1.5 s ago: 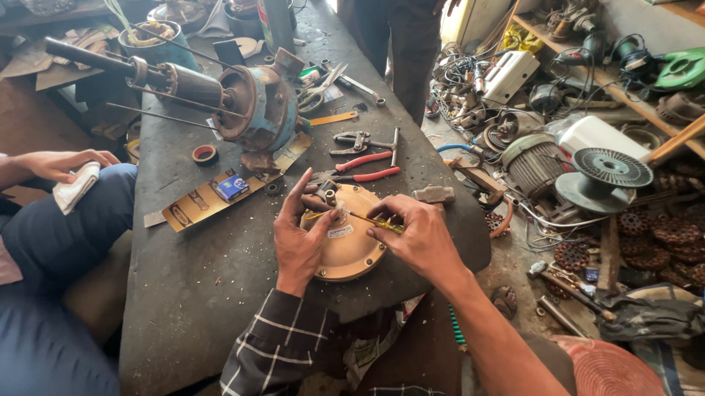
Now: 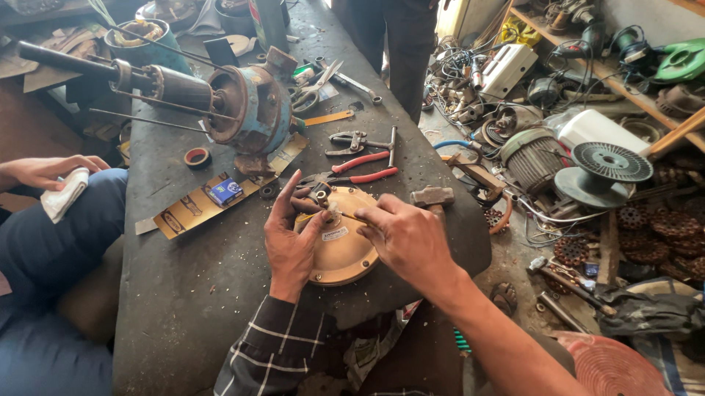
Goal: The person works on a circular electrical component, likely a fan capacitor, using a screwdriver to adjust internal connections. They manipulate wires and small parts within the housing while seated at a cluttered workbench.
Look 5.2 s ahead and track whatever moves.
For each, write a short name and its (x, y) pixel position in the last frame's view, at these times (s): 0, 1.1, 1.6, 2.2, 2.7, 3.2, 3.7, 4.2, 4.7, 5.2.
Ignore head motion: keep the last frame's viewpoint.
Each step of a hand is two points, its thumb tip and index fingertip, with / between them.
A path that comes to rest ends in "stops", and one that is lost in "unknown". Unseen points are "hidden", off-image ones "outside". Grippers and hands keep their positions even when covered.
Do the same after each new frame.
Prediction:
small yellow screwdriver: (366, 221) (363, 220) (365, 218) (365, 220) (360, 221) (361, 220) (358, 220) (370, 226) (410, 303) (378, 265)
left hand: (332, 214)/(298, 170) (330, 212)/(298, 169) (332, 213)/(299, 169) (334, 214)/(300, 168) (333, 214)/(299, 169) (333, 216)/(301, 171) (333, 212)/(301, 169) (333, 219)/(305, 174) (300, 235)/(277, 200) (303, 242)/(271, 207)
right hand: (359, 229)/(361, 215) (353, 221)/(352, 210) (356, 221)/(356, 211) (356, 223)/(359, 210) (363, 230)/(353, 211) (354, 227)/(351, 210) (357, 225)/(351, 210) (359, 230)/(358, 216) (404, 309)/(402, 287) (359, 274)/(363, 248)

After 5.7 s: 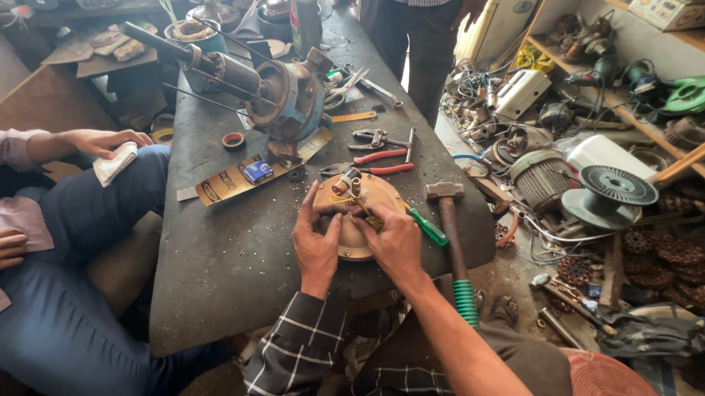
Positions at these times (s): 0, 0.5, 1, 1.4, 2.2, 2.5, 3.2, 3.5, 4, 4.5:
small yellow screwdriver: (371, 217) (389, 207) (395, 202) (378, 200) (385, 201) (388, 205) (390, 195) (388, 198) (393, 195) (394, 191)
left hand: (340, 217)/(315, 180) (366, 213)/(359, 174) (365, 207)/(356, 166) (366, 206)/(350, 164) (363, 205)/(342, 165) (364, 205)/(342, 169) (363, 207)/(340, 171) (362, 205)/(325, 161) (364, 178)/(367, 161) (369, 159)/(367, 155)
right hand: (353, 218)/(360, 209) (375, 216)/(373, 211) (382, 205)/(382, 194) (377, 203)/(378, 192) (369, 200)/(371, 192) (375, 198)/(375, 190) (368, 199)/(370, 197) (368, 202)/(369, 198) (371, 194)/(378, 191) (378, 185)/(386, 173)

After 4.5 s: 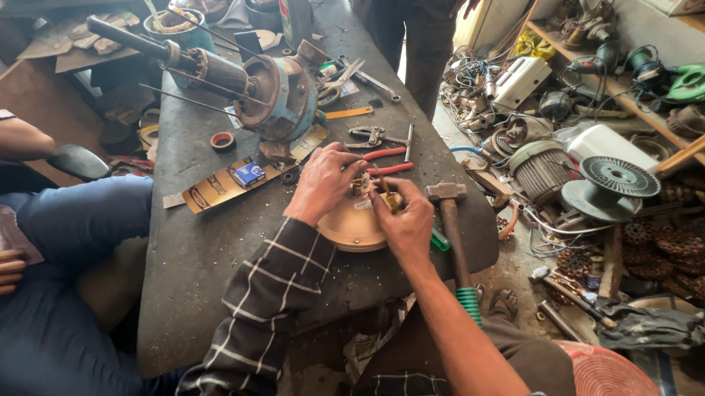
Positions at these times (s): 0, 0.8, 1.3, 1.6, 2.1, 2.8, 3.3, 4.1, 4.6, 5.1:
round tan ceiling fan motor: (357, 215) (370, 197) (360, 198) (357, 191) (368, 177) (372, 167) (375, 168) stops
small yellow screwdriver: (391, 199) hidden hidden hidden (419, 200) stops
left hand: (364, 165)/(362, 161) (365, 149)/(361, 149) (363, 147)/(358, 148) (363, 141)/(355, 141) (374, 128)/(363, 128) (382, 118)/(368, 125) (384, 117)/(370, 126) (385, 118)/(373, 122) stops
right hand: (374, 194)/(382, 181) (411, 170)/(411, 159) (359, 186)/(362, 174) (367, 173)/(369, 160) (377, 151)/(376, 142) (385, 139)/(378, 128) (387, 136)/(379, 131) (388, 136)/(383, 130) (387, 138)/(386, 128) (388, 137)/(388, 124)

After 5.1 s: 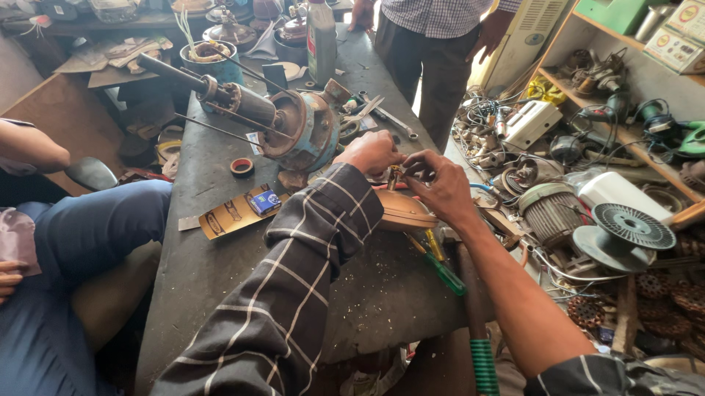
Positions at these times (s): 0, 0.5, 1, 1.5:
round tan ceiling fan motor: (393, 207) (392, 207) (390, 216) (381, 230)
left hand: (408, 158)/(391, 155) (404, 158)/(390, 153) (397, 171)/(384, 170) (390, 201)/(380, 179)
right hand: (405, 178)/(407, 165) (401, 184)/(405, 171) (406, 200)/(405, 183) (427, 234)/(428, 215)

